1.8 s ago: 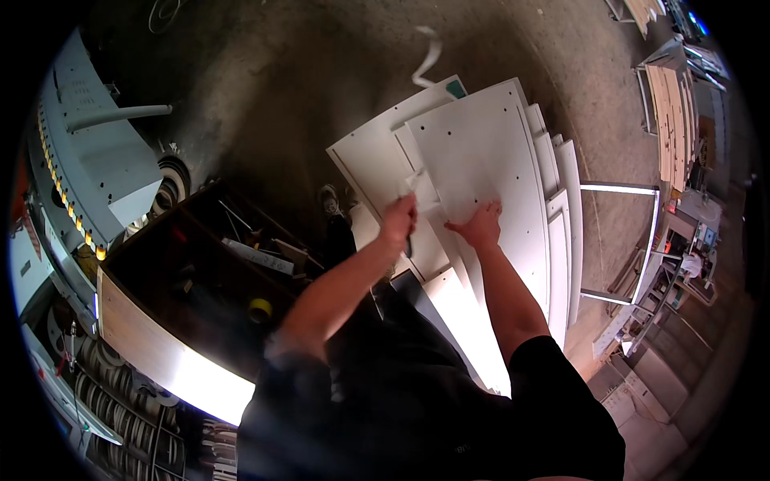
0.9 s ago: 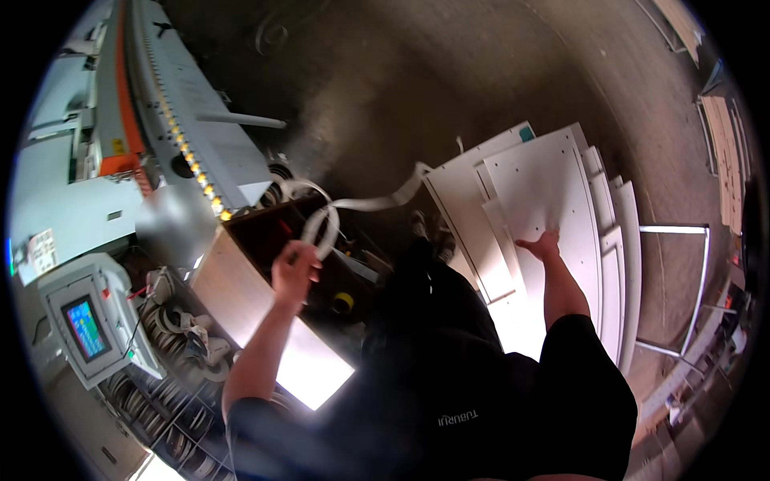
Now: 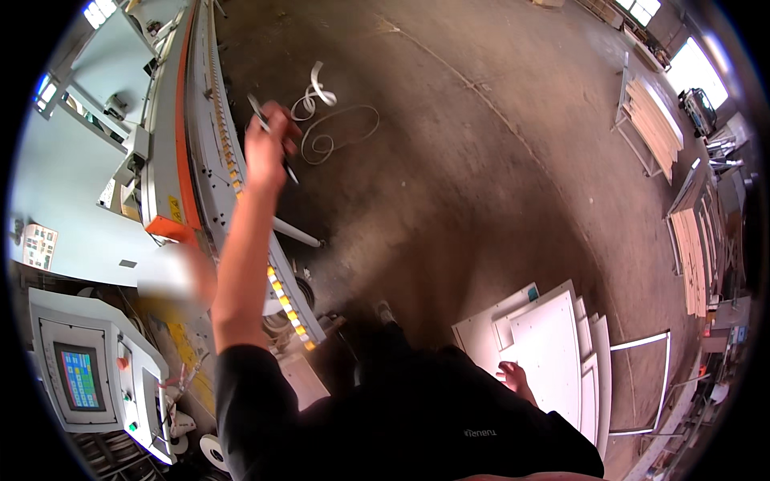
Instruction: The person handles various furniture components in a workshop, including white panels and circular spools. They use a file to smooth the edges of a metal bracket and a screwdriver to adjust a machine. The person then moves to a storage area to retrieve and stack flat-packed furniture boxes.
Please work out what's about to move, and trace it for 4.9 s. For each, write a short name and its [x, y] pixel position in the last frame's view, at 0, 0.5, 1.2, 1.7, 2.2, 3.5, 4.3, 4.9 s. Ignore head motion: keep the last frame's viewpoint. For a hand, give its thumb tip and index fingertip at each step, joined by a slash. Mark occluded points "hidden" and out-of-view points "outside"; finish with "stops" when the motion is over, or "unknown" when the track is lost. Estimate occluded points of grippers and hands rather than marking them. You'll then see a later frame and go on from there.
curled white edge-banding strip: [315, 91] [293, 86] [293, 86] [293, 86] [293, 86] hidden hidden hidden
black utility knife: [272, 137] [334, 279] [150, 371] [117, 379] [119, 400] hidden hidden hidden
left hand: [280, 112]/[286, 114] [340, 277]/[348, 273] [162, 373]/[147, 365] [121, 379]/[116, 370] [286, 390]/[279, 391] [472, 468]/[471, 465] outside outside
right hand: [501, 364]/[499, 364] [488, 323]/[488, 325] [367, 200]/[366, 202] [401, 256]/[404, 258] [301, 272]/[307, 276] outside outside outside

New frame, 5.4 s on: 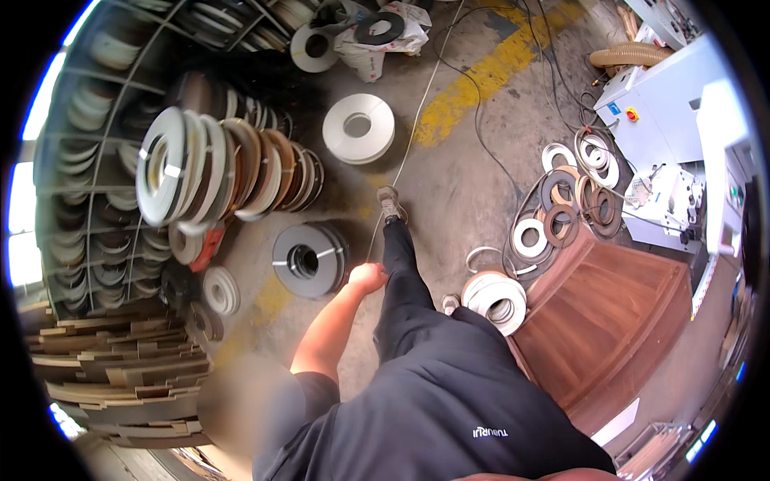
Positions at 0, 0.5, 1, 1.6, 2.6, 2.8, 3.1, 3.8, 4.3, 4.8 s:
large white edge-banding roll: [357, 126] [360, 125] [359, 122] [348, 125] outside outside hidden [647, 7] stops
left hand: [385, 278]/[382, 274] [388, 140]/[368, 132] [388, 138]/[368, 122] [356, 93]/[361, 107] outside unknown
right hand: [501, 329]/[495, 333] [472, 328]/[476, 340] [457, 322]/[463, 335] [467, 238]/[464, 245] outside outside outside outside outside outside

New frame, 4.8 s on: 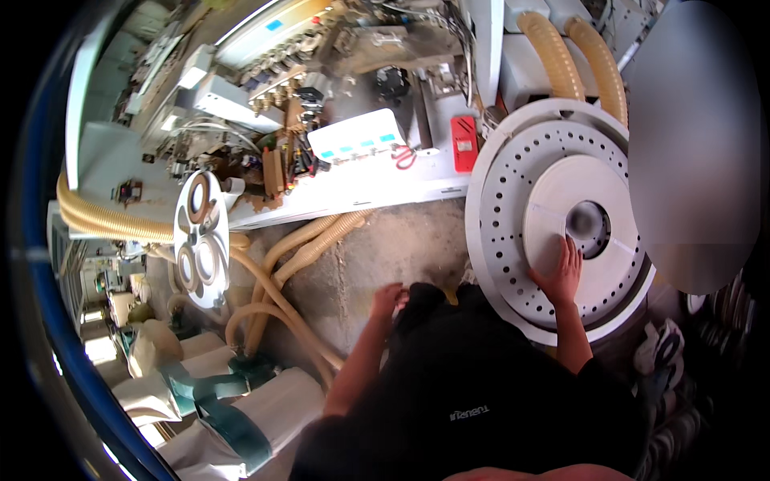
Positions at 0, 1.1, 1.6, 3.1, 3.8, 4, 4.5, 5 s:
red-handled scissors: [408, 155] [400, 172] [517, 183] [525, 256] [422, 226] [407, 233] [396, 232] [417, 139]
clear plastic binding strap: [622, 247] [590, 272] [587, 280] [588, 278] [648, 213] [615, 140] [540, 146] [447, 161]
clear plastic binding strap: [547, 210] [567, 179] [569, 178] [569, 178] [569, 178] [569, 178] [557, 160] [439, 161]
left hand: [398, 289]/[402, 284] [401, 190]/[400, 191] [505, 186]/[495, 174] [524, 261]/[502, 254] [418, 243]/[405, 246] [407, 245]/[395, 253] [400, 247]/[390, 247] [435, 147]/[432, 158]
right hand: [536, 271]/[565, 238] [517, 261]/[558, 239] [511, 247]/[545, 238] [571, 288]/[579, 290] [636, 217]/[621, 216] [606, 149]/[602, 157] [556, 159]/[558, 170] [456, 179]/[463, 183]

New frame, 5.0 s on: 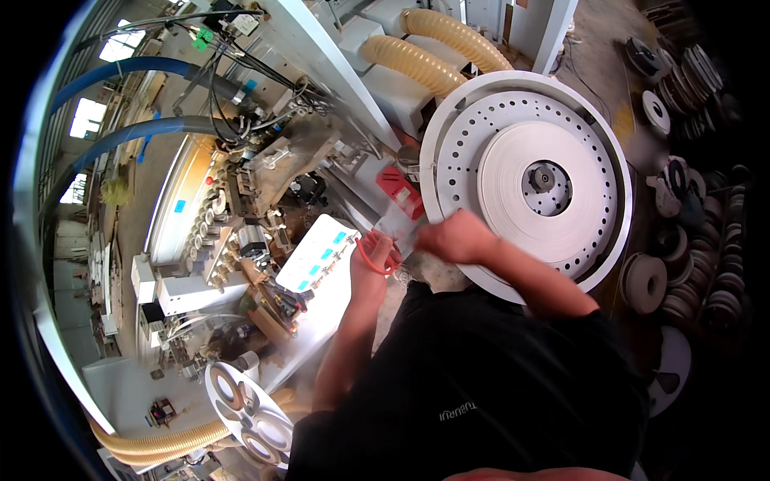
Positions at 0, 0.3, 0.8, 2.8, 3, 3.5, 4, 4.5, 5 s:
red-handled scissors: [372, 244] [364, 251] [179, 223] [442, 228] [390, 264] [374, 273] [366, 248] stops
clear plastic binding strap: [407, 237] [425, 243] hidden hidden hidden hidden hidden hidden hidden
short piece of white tape: hidden hidden hidden [480, 150] [480, 150] [480, 150] [474, 146] [398, 266] hidden
left hand: [389, 235]/[393, 245] [388, 253]/[382, 259] [187, 221]/[192, 220] [451, 234]/[432, 238] [398, 262]/[393, 268] [375, 283]/[374, 281] [377, 253]/[377, 245] [363, 277]/[365, 276] [240, 240]/[239, 231]
right hand: [425, 245]/[432, 242] [413, 278]/[426, 276] [433, 198]/[427, 188] [516, 246]/[513, 245] [494, 244]/[495, 243] [465, 189]/[475, 179] [476, 158]/[476, 152] [430, 257]/[430, 245] [472, 221]/[463, 212]

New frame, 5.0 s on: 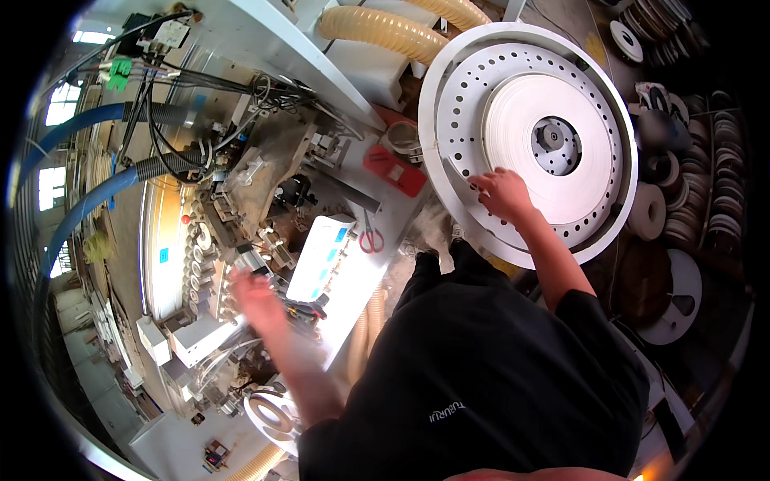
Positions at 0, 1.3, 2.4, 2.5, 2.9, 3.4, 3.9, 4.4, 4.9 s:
left hand: [240, 278]/[236, 266] [390, 166]/[387, 167] [238, 245]/[222, 239] [242, 249]/[224, 243] stops
right hand: [487, 194]/[474, 185] [445, 145]/[447, 141] [316, 147]/[310, 148] [314, 146]/[306, 147] [280, 145]/[278, 142] [285, 143]/[282, 139] [286, 139]/[281, 135] [298, 130]/[298, 123] [282, 132]/[275, 132]

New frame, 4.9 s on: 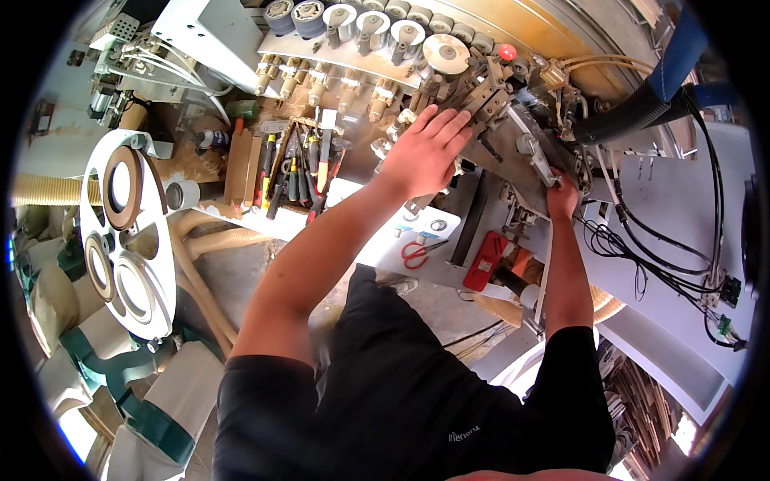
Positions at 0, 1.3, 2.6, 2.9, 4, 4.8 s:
black metal tray: hidden hidden [455, 164] [471, 219] [427, 289] [423, 286]
left hand: [450, 160]/[469, 131] [459, 163]/[472, 133] [464, 168]/[460, 178] [457, 256]/[449, 263] [407, 315]/[394, 317] [401, 310]/[388, 312]
right hand: [552, 178]/[552, 168] [566, 202]/[572, 204] [451, 378]/[454, 372] [476, 336]/[473, 336] [442, 297]/[445, 307] [449, 285]/[461, 295]

